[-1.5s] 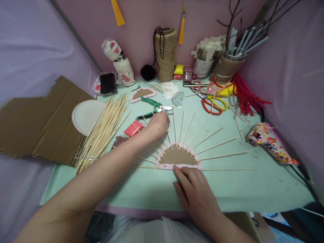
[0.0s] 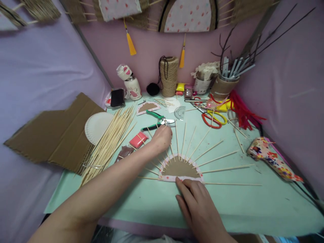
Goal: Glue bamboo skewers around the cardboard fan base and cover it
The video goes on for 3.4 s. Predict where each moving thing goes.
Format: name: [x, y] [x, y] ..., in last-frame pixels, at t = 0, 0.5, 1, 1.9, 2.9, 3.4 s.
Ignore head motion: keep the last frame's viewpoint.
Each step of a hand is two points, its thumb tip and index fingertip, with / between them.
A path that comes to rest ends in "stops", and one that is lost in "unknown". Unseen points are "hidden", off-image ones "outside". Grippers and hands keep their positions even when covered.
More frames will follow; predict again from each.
right hand: [181, 193]/[176, 179] [180, 193]/[176, 179] [180, 194]/[176, 180] [180, 196]/[177, 182] [215, 128]/[212, 124] [199, 105]/[202, 100]

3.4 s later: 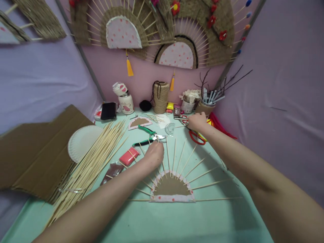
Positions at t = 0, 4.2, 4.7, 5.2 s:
right hand: [187, 124]/[189, 119] [169, 194]/[161, 188] stops

